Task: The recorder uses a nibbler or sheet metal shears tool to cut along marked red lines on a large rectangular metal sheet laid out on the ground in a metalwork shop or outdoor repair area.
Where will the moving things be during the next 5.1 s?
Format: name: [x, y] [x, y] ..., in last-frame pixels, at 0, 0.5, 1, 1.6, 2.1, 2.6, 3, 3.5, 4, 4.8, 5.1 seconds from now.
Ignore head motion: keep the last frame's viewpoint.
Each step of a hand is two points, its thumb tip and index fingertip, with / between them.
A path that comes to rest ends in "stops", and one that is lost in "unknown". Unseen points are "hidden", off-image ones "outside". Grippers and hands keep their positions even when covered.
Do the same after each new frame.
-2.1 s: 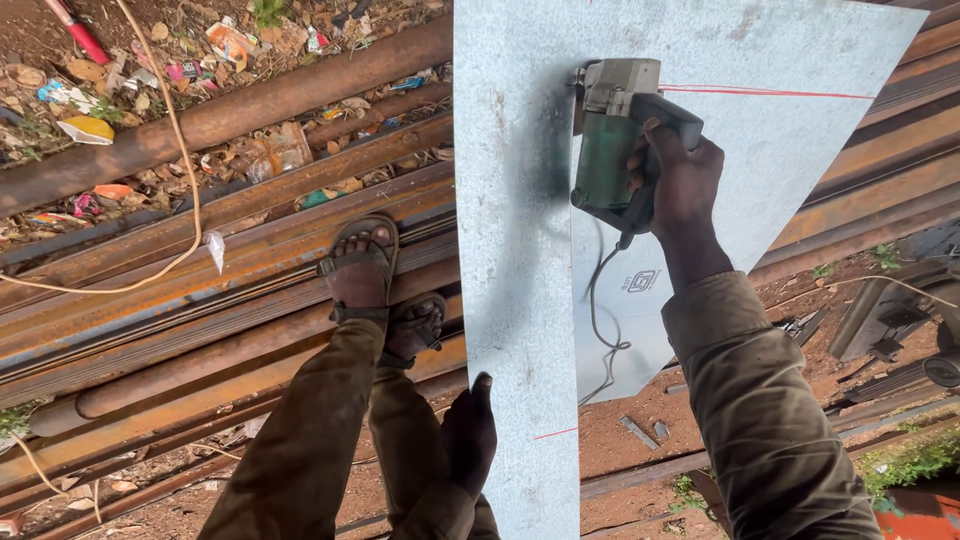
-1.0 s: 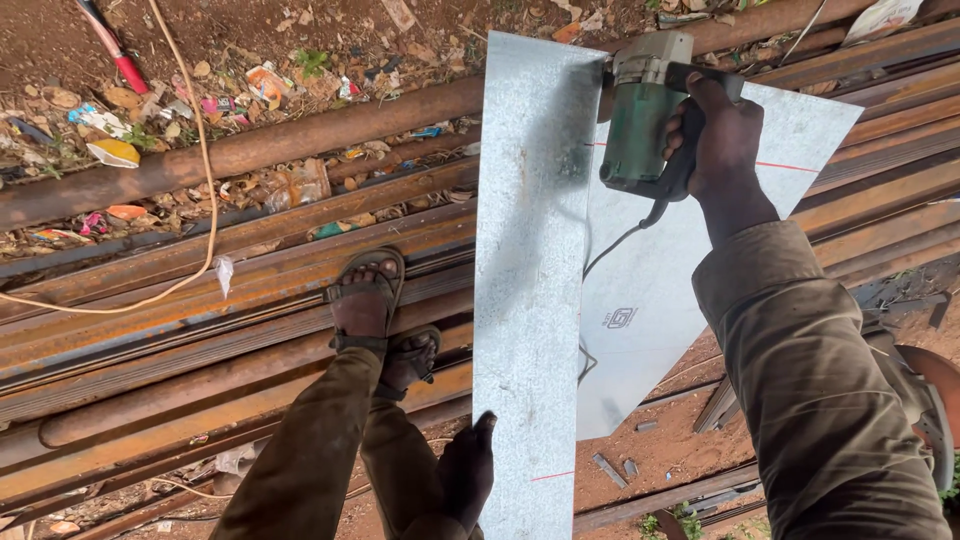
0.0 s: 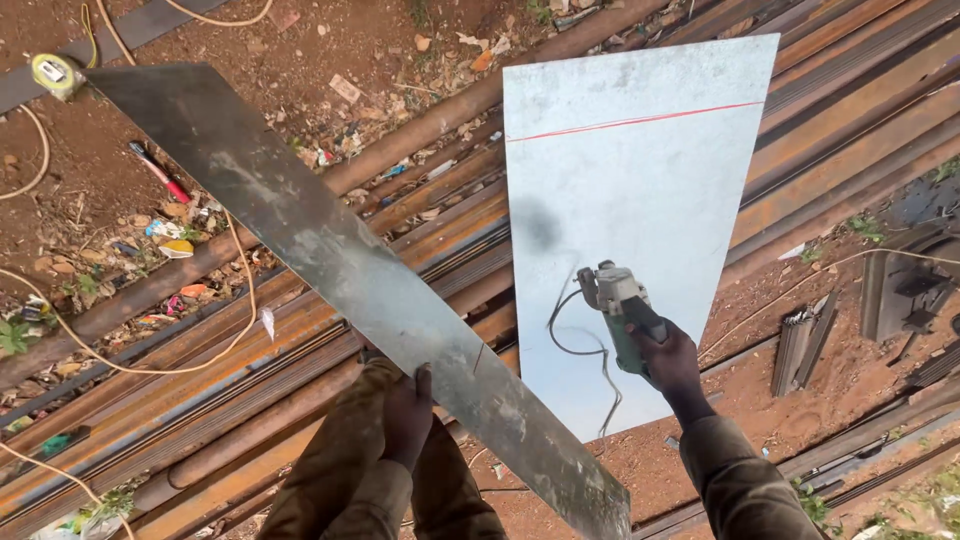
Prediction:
green electric sheet metal shears: [626, 315] [695, 499] outside outside [597, 484] [556, 308] [488, 232] [480, 188] [487, 196] [494, 205] [500, 201]
large galvanized metal sheet with stamp: [630, 225] [630, 225] [630, 225] [630, 225] [630, 225] [630, 225] [603, 252] [608, 249] [588, 257] stops
long galvanized metal strip: [387, 303] [254, 328] [249, 256] outside hidden hidden hidden hidden hidden hidden hidden
left hand: [427, 369]/[432, 376] [251, 376]/[252, 442] [120, 293]/[169, 329] outside [425, 134]/[403, 120] [588, 62]/[568, 48] [529, 75]/[536, 41] [547, 99]/[529, 88] [534, 98]/[511, 89] stops
right hand: [631, 329]/[640, 326] [714, 488]/[703, 497] outside outside [595, 519]/[578, 519] [559, 320]/[544, 321] [485, 245]/[471, 247] [474, 194]/[460, 203] [470, 209]/[466, 214] [476, 216]/[473, 221] [487, 219]/[480, 223]

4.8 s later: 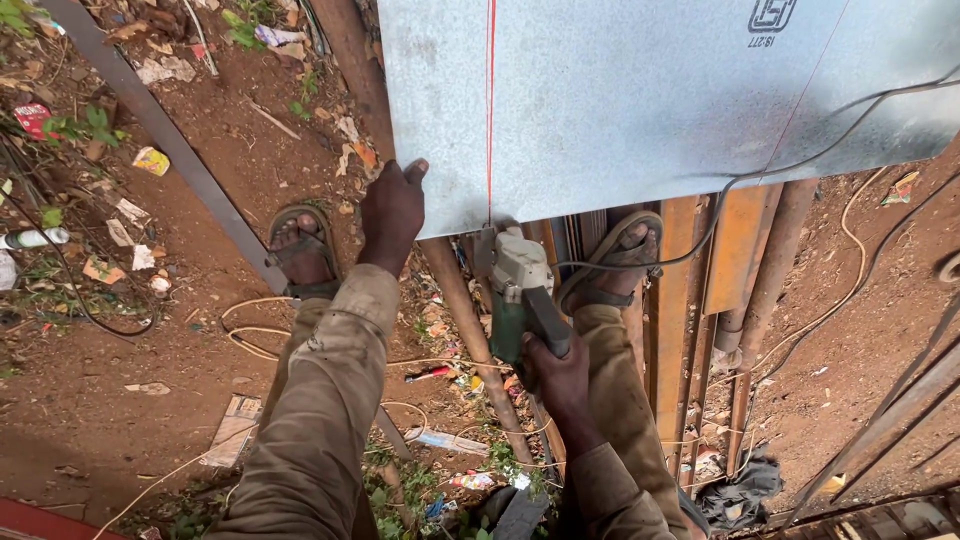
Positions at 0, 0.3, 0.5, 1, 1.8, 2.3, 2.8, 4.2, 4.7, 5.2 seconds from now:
green electric sheet metal shears: [519, 297] [517, 299] [517, 298] [517, 297] [525, 287] [530, 284] [536, 282] [546, 261] [549, 249] [552, 232]
large galvanized metal sheet with stamp: [660, 83] [666, 87] [668, 85] [676, 77] [686, 48] stops
left hand: [421, 162]/[407, 178] [423, 163]/[404, 179] [423, 164]/[408, 181] [424, 165]/[406, 180] [425, 169]/[407, 185] [428, 174]/[408, 189] [429, 179]/[411, 193] [435, 188]/[418, 201] [439, 190]/[423, 204] [441, 194]/[427, 202]
right hand: [521, 341]/[525, 337] [527, 338]/[528, 344] [527, 336]/[529, 342] [526, 335]/[528, 336] [543, 318]/[543, 317] [553, 312]/[553, 314] [562, 311]/[559, 312] [575, 286]/[571, 288] [584, 271]/[579, 264] [589, 251]/[585, 247]

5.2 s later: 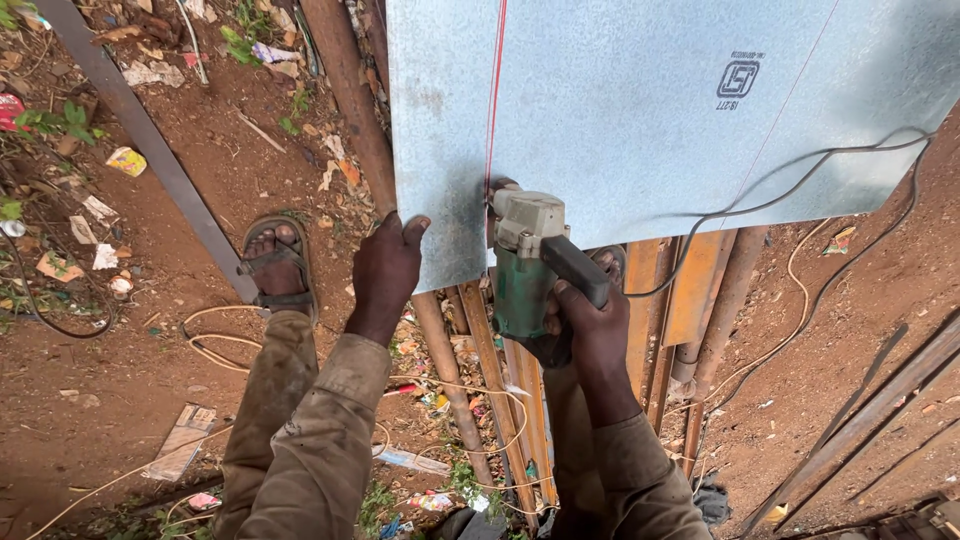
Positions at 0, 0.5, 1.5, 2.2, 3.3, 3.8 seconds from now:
green electric sheet metal shears: [528, 264] [533, 247] [535, 208] [533, 169] [526, 122] [491, 145]
large galvanized metal sheet with stamp: [660, 105] [666, 99] [664, 82] [668, 64] [678, 46] [686, 51]
short galvanized metal strip: [441, 120] [441, 118] [442, 116] [442, 108] [450, 103] [448, 82]
left hand: [425, 220]/[410, 224] [427, 221]/[414, 222] [425, 223]/[416, 228] [426, 225]/[420, 232] [432, 235]/[427, 242] [416, 237]/[413, 233]
right hand: [562, 285]/[557, 280] [564, 265]/[560, 259] [569, 224]/[562, 221] [570, 181]/[565, 181] [563, 120]/[555, 119] [506, 159]/[500, 172]

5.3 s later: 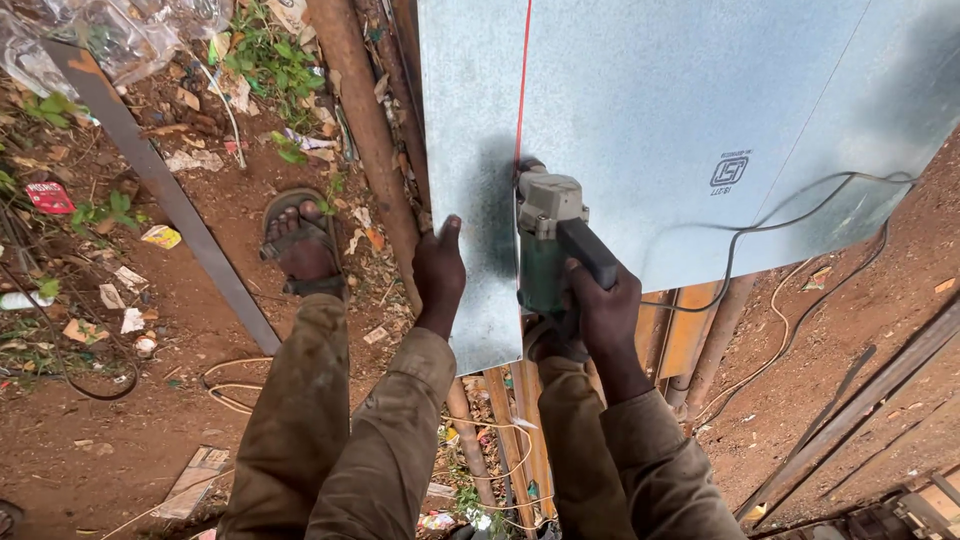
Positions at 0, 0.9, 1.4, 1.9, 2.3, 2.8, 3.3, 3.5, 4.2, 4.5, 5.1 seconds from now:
green electric sheet metal shears: [550, 243] [560, 202] [563, 179] [563, 150] [564, 126] [563, 91] [563, 27] [565, 5] [581, 302] [581, 384] [662, 375]
large galvanized metal sheet with stamp: [698, 143] [706, 130] [711, 121] [719, 117] [727, 110] [743, 102] [744, 95] [746, 124] stops
short galvanized metal strip: [475, 158] [476, 158] [471, 154] [469, 156] [462, 159] [460, 159] [459, 154] [458, 149] [292, 48] [432, 80] [359, 100]
left hand: [456, 218]/[450, 237] [459, 225]/[451, 231] [459, 230]/[446, 229] [462, 237]/[457, 239] [463, 243]/[460, 246] [466, 247]/[463, 259] [468, 247]/[468, 251] [467, 246]/[464, 250] [303, 185]/[293, 196] [243, 85]/[227, 118] [163, 114]/[171, 116]
right hand: [571, 264]/[568, 267] [588, 215]/[582, 217] [594, 193]/[589, 193] [599, 159]/[592, 167] [602, 128]/[597, 135] [610, 86]/[603, 100] [617, 2]/[607, 26] outside/[614, 3] [606, 333]/[600, 325] [591, 404]/[583, 414] [683, 406]/[673, 395]

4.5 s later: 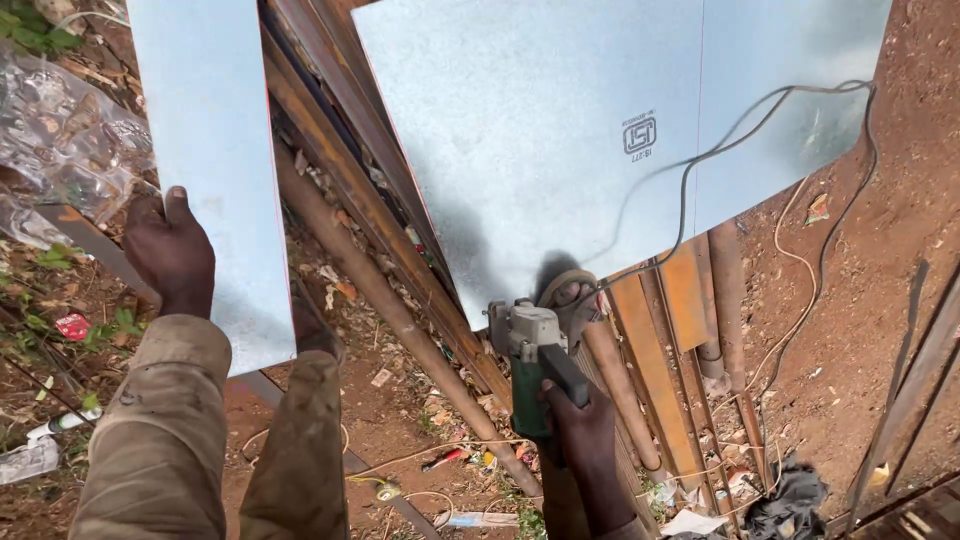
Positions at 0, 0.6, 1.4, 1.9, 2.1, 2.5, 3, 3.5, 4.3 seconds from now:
green electric sheet metal shears: [537, 369] [611, 341] [625, 351] [680, 364] [668, 362] [680, 411] [683, 423] [580, 388] [576, 370]
large galvanized metal sheet with stamp: [630, 112] [630, 112] [581, 172] [490, 161] [471, 171] [479, 159] [479, 159] [477, 202] [474, 215]
short galvanized metal strip: [214, 150] [239, 177] [297, 218] [297, 218] hidden hidden hidden hidden hidden
left hand: [177, 191]/[173, 220] [135, 231]/[142, 231] [444, 287]/[432, 301] [242, 247]/[230, 254] [231, 285]/[215, 278] [417, 322]/[389, 317] [436, 320]/[442, 311] [467, 281]/[462, 282] [473, 295]/[481, 300]
right hand: [548, 386]/[546, 397] [636, 367]/[629, 358] [651, 398]/[650, 377] [699, 403]/[701, 384] [681, 396]/[680, 384] [683, 474]/[693, 426] [708, 452]/[699, 447] [595, 396]/[591, 403] [584, 398]/[583, 398]

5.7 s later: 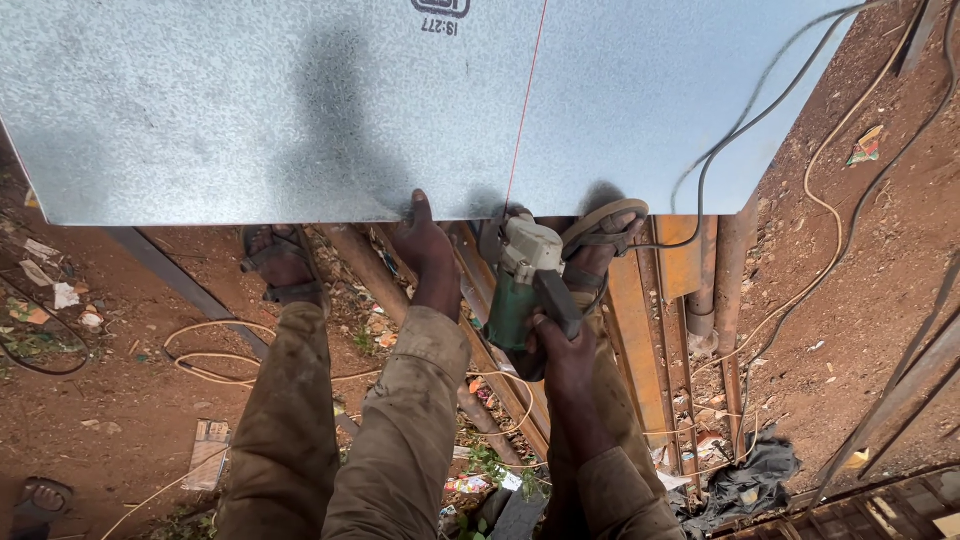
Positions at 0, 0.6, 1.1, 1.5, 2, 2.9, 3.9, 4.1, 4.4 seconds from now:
green electric sheet metal shears: [525, 288] [533, 275] [538, 267] [530, 254] [518, 249] [535, 249] [547, 220] [550, 216] [553, 206]
large galvanized metal sheet with stamp: [420, 83] [426, 80] [428, 76] [428, 73] [431, 79] [436, 68] [442, 61] stops
left hand: [417, 192]/[422, 206] [416, 196]/[424, 198] [412, 200]/[426, 208] [410, 198]/[421, 203] [406, 190]/[400, 198] [416, 184]/[429, 190] stops
right hand: [540, 321]/[537, 314] [551, 302]/[548, 301] [558, 294]/[556, 290] [553, 281]/[551, 278] [528, 281]/[527, 273] [558, 267]/[555, 267] [577, 238]/[572, 239] [580, 235]/[575, 235] [583, 227]/[578, 225]

